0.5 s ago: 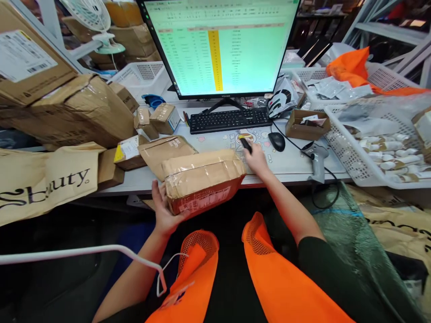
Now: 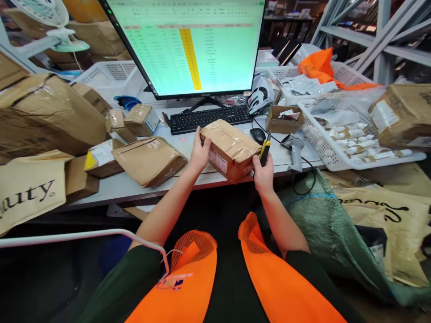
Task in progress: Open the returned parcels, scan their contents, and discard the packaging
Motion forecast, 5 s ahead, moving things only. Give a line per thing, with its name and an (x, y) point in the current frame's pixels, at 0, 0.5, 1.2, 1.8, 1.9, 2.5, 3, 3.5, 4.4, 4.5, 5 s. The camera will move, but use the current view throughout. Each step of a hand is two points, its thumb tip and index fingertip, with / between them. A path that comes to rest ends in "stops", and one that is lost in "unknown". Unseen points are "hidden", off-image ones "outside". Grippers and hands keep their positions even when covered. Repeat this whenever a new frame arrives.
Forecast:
taped brown cardboard box: (230, 150) (229, 145) (207, 144) (211, 137) (211, 137) (207, 135) (204, 133) (205, 134) (216, 131) (221, 135) (221, 142)
black and yellow utility knife: (265, 150) (262, 178) (293, 166) (238, 160) (244, 161) (234, 158) (231, 153) (262, 132) (218, 139) (220, 143) (220, 138)
left hand: (209, 139)/(201, 128) (241, 160)/(241, 158) (192, 159)/(196, 153) (193, 139)/(195, 133) (212, 145)/(207, 133) (209, 152)/(205, 129) (211, 147)/(205, 129) (207, 148)/(206, 132) (223, 156)/(192, 133) (222, 165)/(196, 138) (220, 171)/(207, 161)
right hand: (257, 154)/(258, 145) (259, 184)/(259, 167) (288, 168)/(291, 160) (238, 163)/(234, 163) (240, 166)/(237, 162) (231, 168)/(233, 155) (231, 161)/(231, 148) (258, 142)/(261, 133) (228, 149)/(220, 139) (229, 153)/(221, 146) (231, 149)/(226, 142)

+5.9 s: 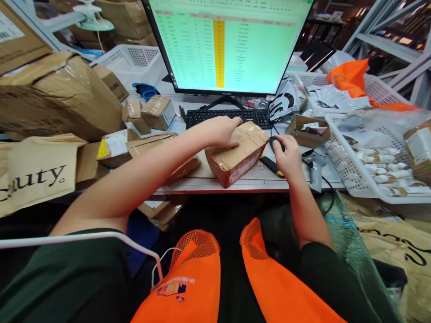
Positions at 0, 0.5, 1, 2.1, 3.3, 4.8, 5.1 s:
Sbeauty plastic pouch with pink item: hidden hidden (243, 149) (242, 145) outside (168, 157) (168, 157)
small white bottle with gold band: hidden hidden hidden hidden (231, 158) (223, 153) (231, 147)
left hand: (238, 144)/(241, 125) (222, 125)/(231, 123) (243, 174)/(239, 170) (236, 130)/(229, 138) (96, 79)/(110, 90) (186, 157)/(187, 142) (187, 156)/(177, 138)
right hand: (272, 143)/(269, 136) (252, 148)/(249, 139) (263, 150)/(266, 155) (285, 143)/(282, 136) (305, 143)/(302, 127) (233, 148)/(226, 147) (226, 158)/(223, 161)

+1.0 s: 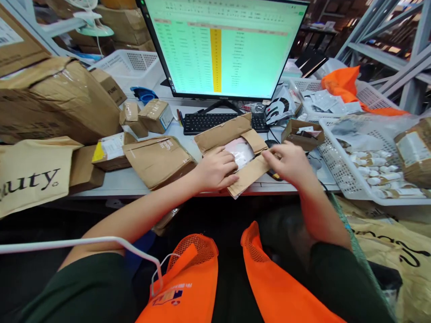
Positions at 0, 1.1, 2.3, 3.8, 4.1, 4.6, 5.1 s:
Sbeauty plastic pouch with pink item: (239, 153) (238, 148) (89, 9) (164, 161) (165, 160) (165, 160) (158, 161)
small white bottle with gold band: hidden hidden (227, 162) (219, 156) (227, 150) (242, 138) (259, 225)
left hand: (239, 177)/(235, 173) (232, 134)/(225, 141) (93, 84)/(107, 95) (182, 160)/(184, 145) (183, 160)/(174, 141) (185, 162)/(179, 146) (248, 247)/(252, 220)
right hand: (258, 153)/(262, 158) (280, 146)/(277, 139) (297, 147)/(294, 131) (229, 151)/(222, 150) (223, 161)/(220, 164) (244, 136)/(250, 132) (264, 229)/(262, 220)

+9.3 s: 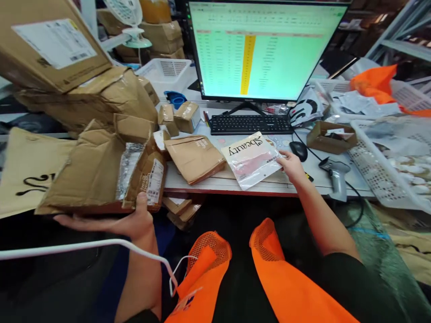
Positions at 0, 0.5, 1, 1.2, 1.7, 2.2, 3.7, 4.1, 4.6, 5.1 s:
taped brown cardboard box: (114, 170) (127, 173) (129, 169) (120, 169) stops
Sbeauty plastic pouch with pink item: (253, 160) (251, 167) (238, 166) (243, 165) stops
left hand: (156, 201)/(64, 217) (170, 196)/(95, 207) (171, 190)/(113, 199) (169, 201)/(118, 206) (240, 127)/(237, 122) (234, 135)/(228, 127) (232, 131)/(223, 128) (231, 136)/(225, 130) (230, 135)/(227, 124) (230, 136)/(227, 126)
right hand: (273, 159)/(273, 152) (246, 177)/(248, 163) (244, 171)/(239, 160) (280, 149)/(282, 141) (291, 150)/(292, 142) stops

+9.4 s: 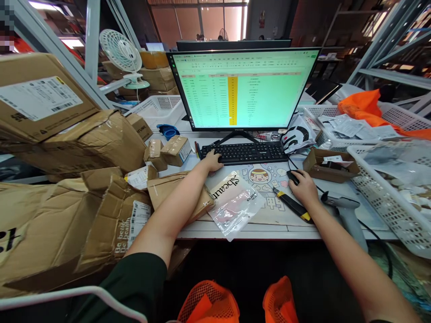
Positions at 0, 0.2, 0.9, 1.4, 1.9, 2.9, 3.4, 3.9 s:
Sbeauty plastic pouch with pink item: (234, 204) (234, 204) (234, 204) (235, 202) (252, 179) (257, 187) (274, 194) (296, 189)
left hand: (223, 166)/(220, 155) (222, 166)/(220, 155) (232, 169)/(226, 167) (238, 181)/(234, 180) (249, 156)/(246, 151) (256, 168)/(254, 172) (281, 168)/(273, 167) (277, 173)/(271, 173)
right hand: (290, 179)/(290, 172) (289, 180)/(288, 172) (289, 180)/(288, 172) (295, 173)/(291, 167) (265, 170)/(265, 170) (273, 173)/(278, 175) (298, 189)/(303, 192) (312, 207)/(295, 201)

